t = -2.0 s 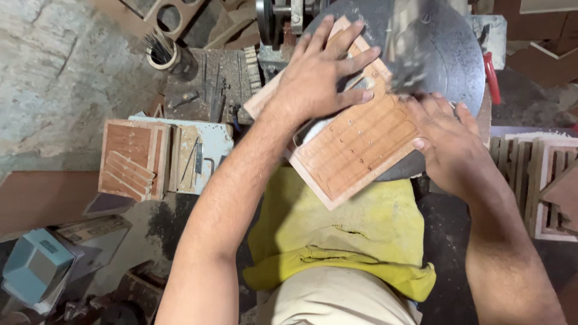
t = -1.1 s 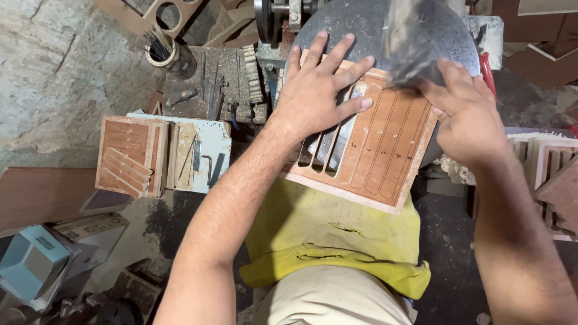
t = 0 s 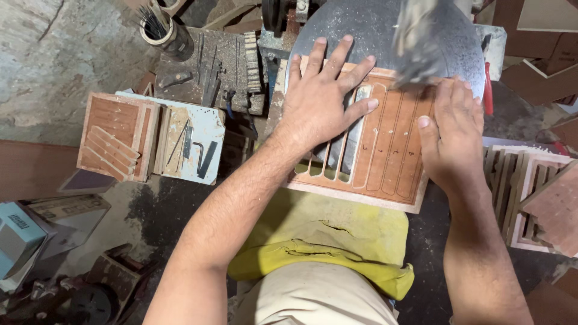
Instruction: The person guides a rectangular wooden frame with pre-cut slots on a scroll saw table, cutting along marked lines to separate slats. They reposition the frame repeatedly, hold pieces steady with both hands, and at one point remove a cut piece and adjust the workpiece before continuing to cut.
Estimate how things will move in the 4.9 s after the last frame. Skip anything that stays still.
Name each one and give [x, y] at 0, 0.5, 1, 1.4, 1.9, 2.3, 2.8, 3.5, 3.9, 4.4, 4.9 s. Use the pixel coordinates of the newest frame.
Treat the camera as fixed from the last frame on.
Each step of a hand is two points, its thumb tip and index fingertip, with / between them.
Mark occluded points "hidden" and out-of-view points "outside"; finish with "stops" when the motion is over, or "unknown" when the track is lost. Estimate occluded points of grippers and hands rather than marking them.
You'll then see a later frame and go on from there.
slotted wooden frame: [359, 134] [360, 133] [362, 128] [365, 125] [364, 126] [363, 130] [364, 128] [369, 120] [372, 116] [374, 111] [375, 107]
left hand: [374, 106]/[370, 60] [376, 105]/[371, 58] [377, 100]/[372, 52] [378, 97]/[373, 50] [378, 99]/[373, 53] [378, 103]/[373, 57] [379, 101]/[375, 55] [381, 95]/[375, 48] [382, 89]/[376, 43] [384, 84]/[378, 37] [385, 78]/[380, 32]
right hand: [427, 121]/[446, 83] [428, 120]/[447, 83] [429, 113]/[446, 79] [430, 112]/[446, 77] [431, 115]/[447, 78] [431, 121]/[448, 85] [430, 119]/[448, 83] [435, 109]/[452, 74] [436, 102]/[451, 69] [438, 96]/[452, 63] [440, 91]/[448, 67]

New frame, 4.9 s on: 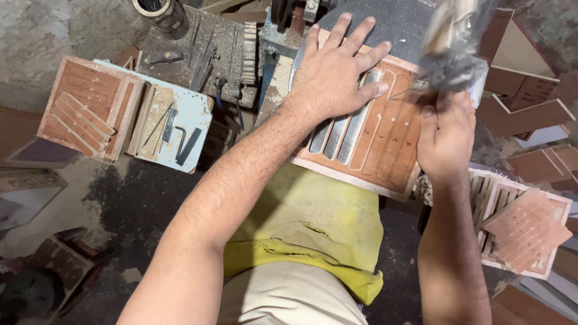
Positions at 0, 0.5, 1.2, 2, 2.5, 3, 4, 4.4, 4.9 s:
slotted wooden frame: [368, 116] [370, 110] [373, 106] [371, 107] [373, 101] [376, 97] [363, 123] stops
left hand: [383, 89]/[383, 44] [384, 86]/[386, 39] [386, 77]/[386, 32] [384, 80]/[384, 37] [387, 74]/[388, 32] [388, 70]/[388, 25] [376, 98]/[375, 57] [372, 103]/[371, 62] [372, 93]/[372, 63]
right hand: [430, 109]/[439, 88] [431, 105]/[446, 78] [434, 97]/[443, 70] [433, 100]/[448, 71] [437, 99]/[448, 70] [439, 91]/[446, 64] [460, 81]/[442, 68] [433, 172]/[391, 165] [410, 178]/[389, 172]

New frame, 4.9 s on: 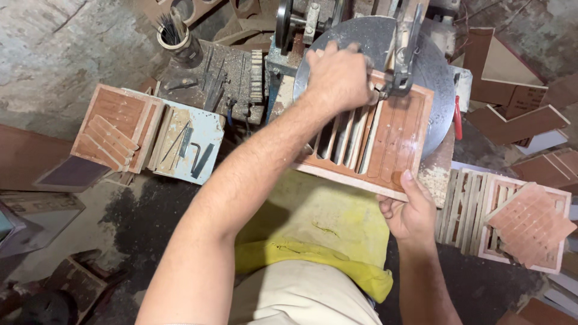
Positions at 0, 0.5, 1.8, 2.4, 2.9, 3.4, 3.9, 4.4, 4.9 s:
slotted wooden frame: [363, 129] [362, 128] [384, 128] [379, 141] [362, 133] [362, 129] [350, 138] [346, 132] [383, 120]
thin wooden slat: [359, 134] [360, 132] [139, 123] [118, 128] stops
metal saw tension lever: [414, 38] [414, 38] [414, 38] [414, 38] [414, 38] [414, 38] [414, 38] [414, 38] [398, 5]
left hand: [368, 98]/[366, 74] [318, 159]/[309, 151] [151, 131]/[145, 135] [161, 107]/[147, 112] [363, 127]/[364, 81] [319, 28]/[311, 32] outside [283, 43]/[275, 35] [353, 99]/[346, 74]
right hand: [410, 174]/[390, 170] [420, 175]/[403, 172] [441, 168]/[424, 187] [438, 183]/[435, 184] [418, 105]/[426, 88] [410, 112]/[413, 85] [400, 124]/[403, 96] [391, 113]/[398, 87] outside

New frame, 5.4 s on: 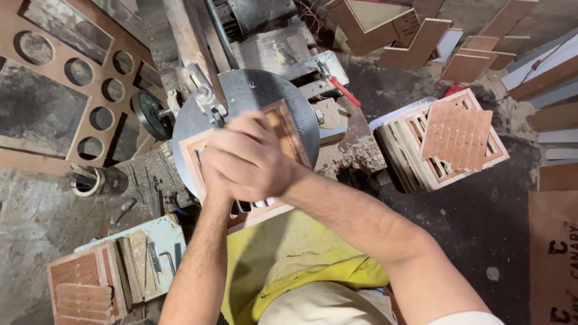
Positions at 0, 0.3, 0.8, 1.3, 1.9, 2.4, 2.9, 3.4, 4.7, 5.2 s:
slotted wooden frame: [248, 164] [248, 164] [248, 164] [249, 170] [253, 169] [242, 162] [222, 160] [218, 157] [233, 167] [233, 167]
metal saw tension lever: [230, 144] [233, 142] [220, 118] [172, 86] [172, 86] [172, 86] [172, 86] [172, 86] [241, 150] [247, 143]
left hand: [241, 140]/[241, 136] [242, 143]/[238, 141] [239, 143]/[238, 143] [196, 182]/[175, 172] [230, 203]/[234, 200] [198, 205]/[202, 201] [180, 208]/[182, 205] [172, 208]/[173, 205] [272, 134]/[246, 105] [273, 122]/[254, 109]
right hand: [208, 157]/[211, 148] [222, 154]/[239, 121] [200, 121]/[222, 83] [226, 136]/[208, 77] [302, 129]/[314, 110] [308, 120]/[290, 116] [279, 137]/[264, 133] [272, 144]/[255, 141] [274, 137]/[264, 132] [272, 142]/[268, 136]

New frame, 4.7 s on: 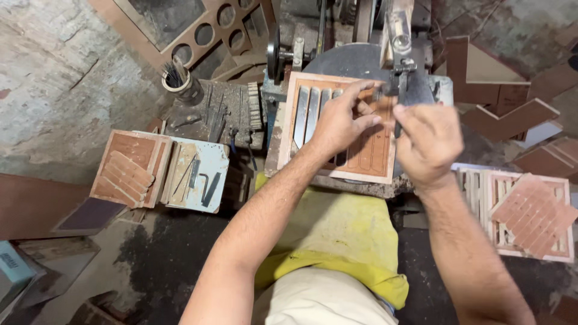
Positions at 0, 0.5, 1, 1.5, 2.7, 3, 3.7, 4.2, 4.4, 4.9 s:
slotted wooden frame: [341, 128] [341, 128] [341, 128] [346, 121] [348, 112] stops
left hand: [378, 119]/[371, 82] [385, 109]/[377, 88] [388, 109]/[380, 98] [352, 120]/[352, 89] [352, 112]/[366, 94] [357, 117]/[367, 93] [358, 122]/[359, 95] stops
right hand: [400, 118]/[401, 108] [387, 124]/[396, 115] [402, 113]/[407, 110] unknown

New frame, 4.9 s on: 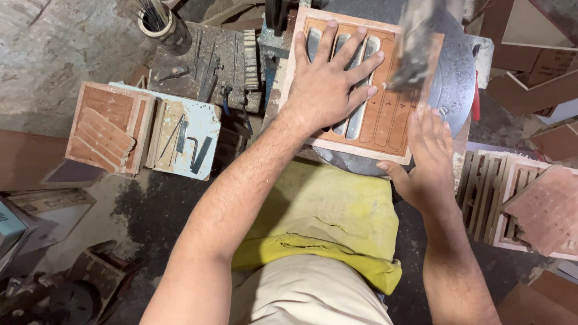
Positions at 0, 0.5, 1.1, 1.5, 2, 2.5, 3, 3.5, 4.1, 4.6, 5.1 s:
slotted wooden frame: [359, 86] [362, 82] [362, 79] [360, 77] [362, 72] [363, 67] [364, 62] [363, 58] [365, 52] [368, 47] [369, 44]
left hand: [372, 92]/[378, 57] [373, 89]/[380, 54] [374, 84]/[380, 49] [376, 81]/[382, 46] [377, 77]/[383, 42] [379, 72]/[384, 36] [379, 66]/[385, 30] [382, 61]/[389, 26] [384, 54]/[390, 19] [385, 50]/[392, 14] [387, 46]/[393, 10]
right hand: [379, 166]/[415, 114] [379, 161]/[415, 111] [379, 159]/[416, 107] [381, 156]/[418, 105] [382, 151]/[419, 101] [384, 148]/[419, 93] [384, 143]/[420, 88] [388, 139]/[420, 87] [389, 134]/[419, 87] [391, 130]/[419, 78] [390, 125]/[412, 80]

